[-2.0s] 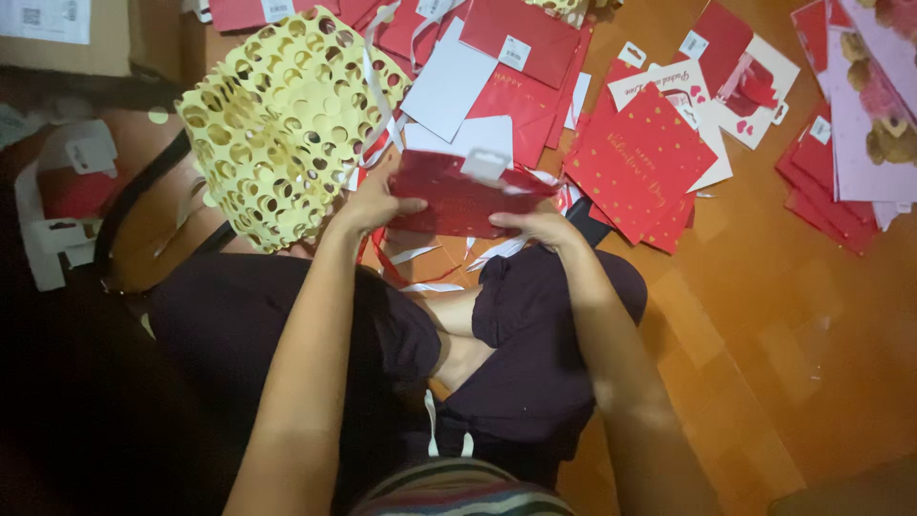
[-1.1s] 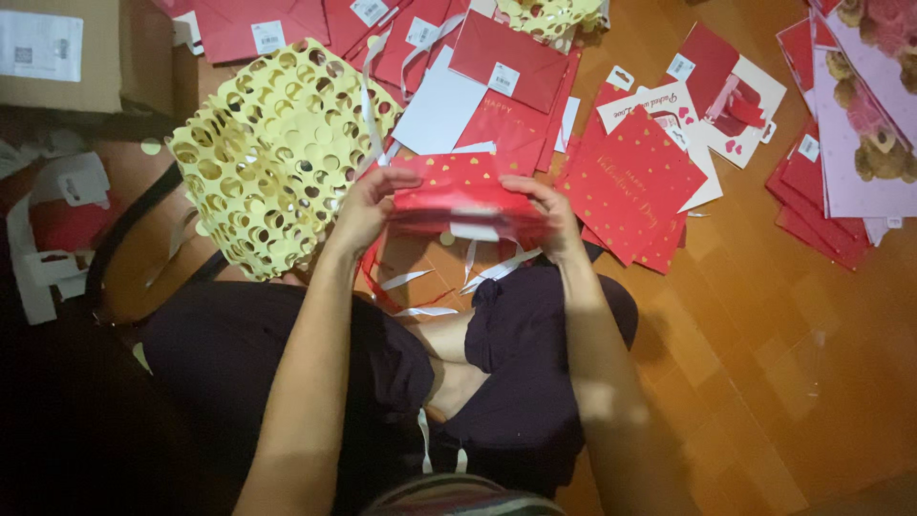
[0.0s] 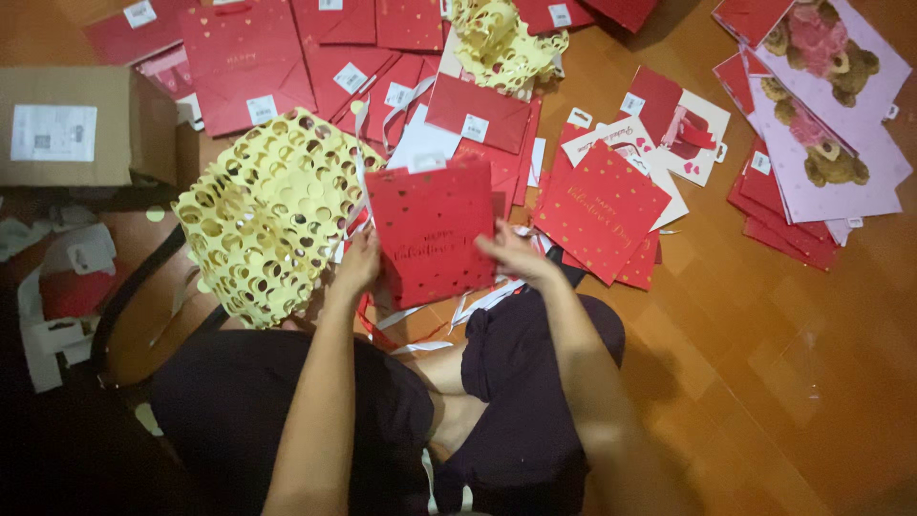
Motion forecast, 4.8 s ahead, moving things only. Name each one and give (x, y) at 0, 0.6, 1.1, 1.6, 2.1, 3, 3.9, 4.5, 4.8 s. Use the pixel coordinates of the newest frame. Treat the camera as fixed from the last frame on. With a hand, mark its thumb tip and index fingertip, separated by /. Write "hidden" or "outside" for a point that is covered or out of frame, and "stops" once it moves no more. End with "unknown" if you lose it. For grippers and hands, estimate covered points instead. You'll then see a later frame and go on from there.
red Valentine's gift bag with gold hearts: (433, 232) (476, 117) hidden hidden hidden hidden hidden hidden hidden
white 'Packed with Love' gift bag: (477, 106) (477, 106) (477, 106) (477, 106) outside outside (100, 55) (135, 102) (162, 135)
left hand: (385, 206)/(381, 200) (403, 229)/(392, 182) (417, 272)/(374, 212) (365, 292)/(366, 252) (183, 137)/(201, 108) outside outside unknown
right hand: (475, 229)/(485, 211) (509, 194)/(544, 151) (684, 164)/(769, 134) (496, 67)/(537, 23) outside outside unknown

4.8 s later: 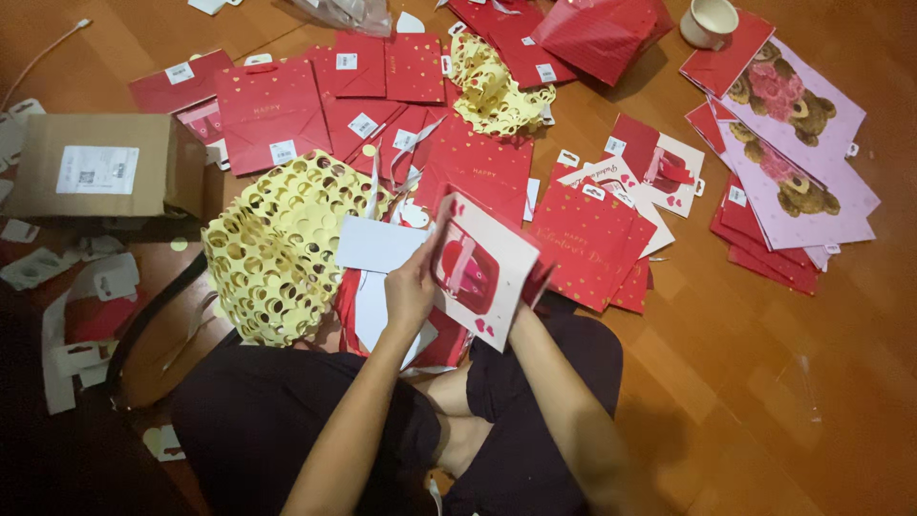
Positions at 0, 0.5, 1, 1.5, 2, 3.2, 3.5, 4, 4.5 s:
white 'Packed with Love' gift bag: (480, 269) (441, 268) (437, 257) (466, 282) (394, 281) (412, 310) (420, 282) (415, 295) (455, 305)
long white cardboard insert: (381, 245) (381, 245) (381, 245) (381, 245) hidden (426, 224) (389, 300) (359, 316) hidden
left hand: (426, 261)/(431, 232) (380, 231)/(377, 210) (437, 319)/(383, 237) (436, 335)/(441, 325) (348, 283)/(361, 268) (364, 288)/(364, 287) (324, 289)/(320, 262) (312, 281)/(313, 276) (321, 304)/(322, 304)
right hand: (483, 247)/(455, 244) (442, 251)/(415, 245) (414, 226)/(388, 210) (421, 273)/(404, 257) (392, 349)/(382, 338) (440, 261)/(447, 227) (436, 294)/(425, 286) (378, 345)/(341, 308) (423, 297)/(420, 279)

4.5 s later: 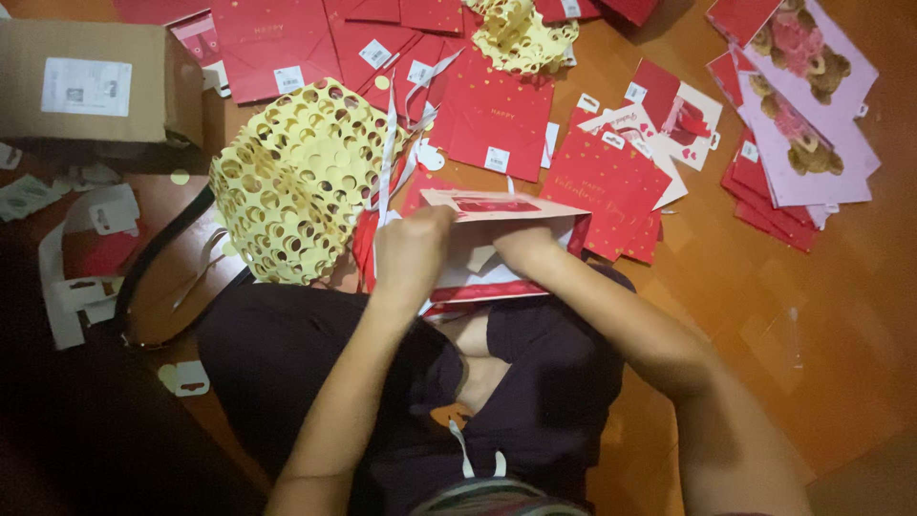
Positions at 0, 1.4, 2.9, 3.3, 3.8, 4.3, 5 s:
white 'Packed with Love' gift bag: (494, 244) (478, 252) (464, 197) (447, 193) (461, 183) (471, 197) (604, 157)
red Valentine's gift bag with gold hearts: hidden hidden (454, 279) (454, 279) (454, 279) (454, 249) (455, 208)
left hand: (442, 222)/(441, 223) (414, 223)/(415, 221) (445, 220)/(431, 169) (424, 215)/(407, 209) (426, 190)/(407, 161) (467, 268)/(452, 225) (462, 256)/(451, 218)
right hand: (495, 227)/(489, 212) (427, 265)/(416, 249) (479, 218)/(486, 203) (474, 213)/(473, 197) (488, 195)/(498, 175) (533, 197)/(531, 193) (648, 187)/(650, 189)

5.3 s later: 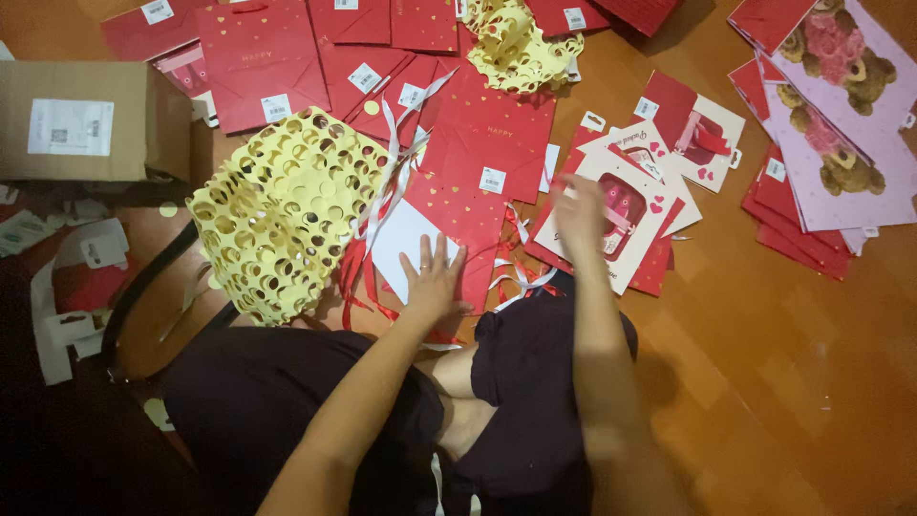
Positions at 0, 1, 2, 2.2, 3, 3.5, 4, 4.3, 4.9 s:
red Valentine's gift bag with gold hearts: (451, 236) (456, 211) (455, 258) (459, 257) (464, 287) (460, 276) (436, 281) (366, 309) (346, 352)
left hand: (471, 313)/(463, 243) (453, 221)/(366, 205) (421, 226)/(382, 199) (415, 226)/(388, 196) (460, 260)/(432, 215) (472, 309)/(479, 293) (440, 315)/(457, 287) (325, 271)/(342, 245) (345, 338)/(369, 320)
right hand: (557, 188)/(565, 172) (436, 269)/(436, 251) (501, 236)/(511, 220) (514, 223)/(491, 223) (483, 232)/(441, 235) (478, 243)/(443, 232) (433, 246)/(411, 238) (493, 295)/(470, 286) (423, 238)/(423, 204)

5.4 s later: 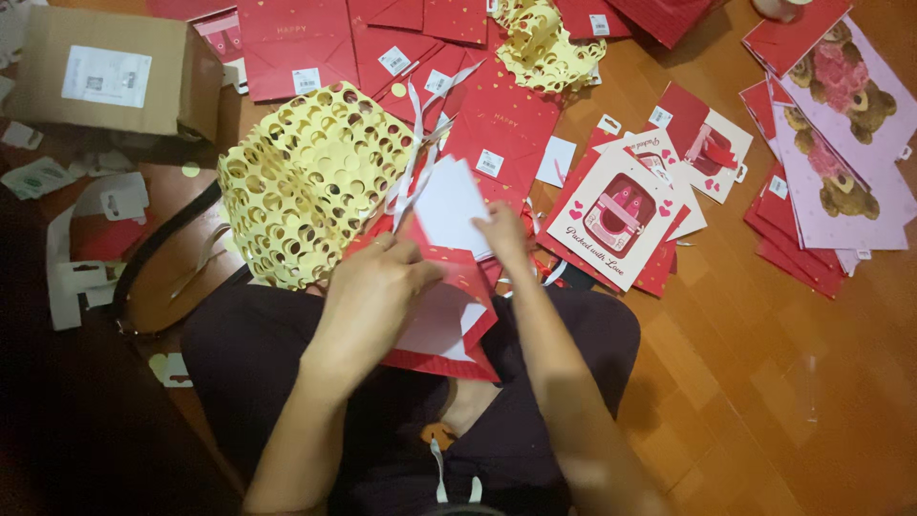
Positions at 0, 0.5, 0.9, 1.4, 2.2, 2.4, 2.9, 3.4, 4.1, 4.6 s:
red Valentine's gift bag with gold hearts: (423, 301) (473, 244) (466, 232) (453, 236) (459, 250) (459, 245) (460, 261) (445, 245) (474, 223) (453, 222)
white cardboard insert: (453, 208) (531, 154) (556, 140) (481, 192) hidden hidden hidden hidden hidden hidden
left hand: (417, 288)/(436, 274) (453, 235)/(472, 209) (440, 249)/(433, 211) (415, 235)/(409, 205) (409, 287)/(419, 239) (407, 284)/(417, 237) (401, 282)/(414, 235) (393, 260)/(396, 218) (450, 220)/(427, 163) (426, 230)/(409, 220)
right hand: (465, 213)/(482, 201) (572, 174)/(572, 172) (589, 171)/(590, 171) (509, 210)/(508, 195) (457, 182)/(430, 172) (436, 220)/(431, 196) (426, 263)/(425, 232) (434, 252)/(433, 236) (494, 217)/(505, 186) (488, 240)/(496, 232)

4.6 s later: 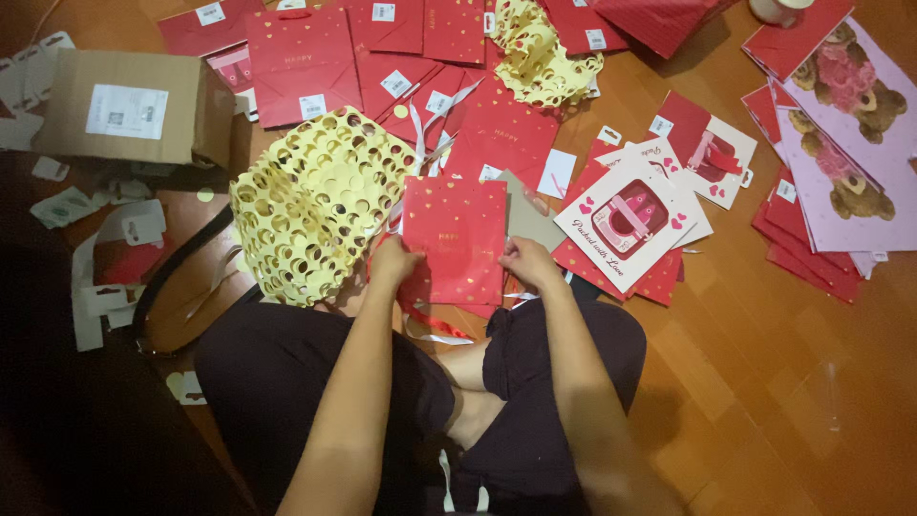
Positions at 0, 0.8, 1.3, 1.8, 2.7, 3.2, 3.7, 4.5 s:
red Valentine's gift bag with gold hearts: (454, 241) (616, 176) (589, 216) stops
red Valentine's gift bag with gold hearts: (466, 305) (466, 305) (466, 305) (429, 277) (458, 297) (431, 310) (444, 287) (336, 355)
white cardboard insert: (439, 206) (439, 206) (463, 219) (472, 231) (500, 227) stops
left hand: (428, 250)/(411, 240) (435, 226)/(435, 212) (441, 275)/(444, 228) (419, 260)/(420, 259) (472, 262)/(459, 232) (452, 265)/(462, 255) (486, 318)/(496, 286) (425, 272)/(438, 250)
right hand: (491, 258)/(499, 249) (646, 219)/(662, 207) (478, 244)/(492, 213) (511, 214)/(512, 209) (461, 282)/(473, 257) (460, 283)/(488, 242) (484, 318)/(483, 303) (474, 309)/(471, 299)

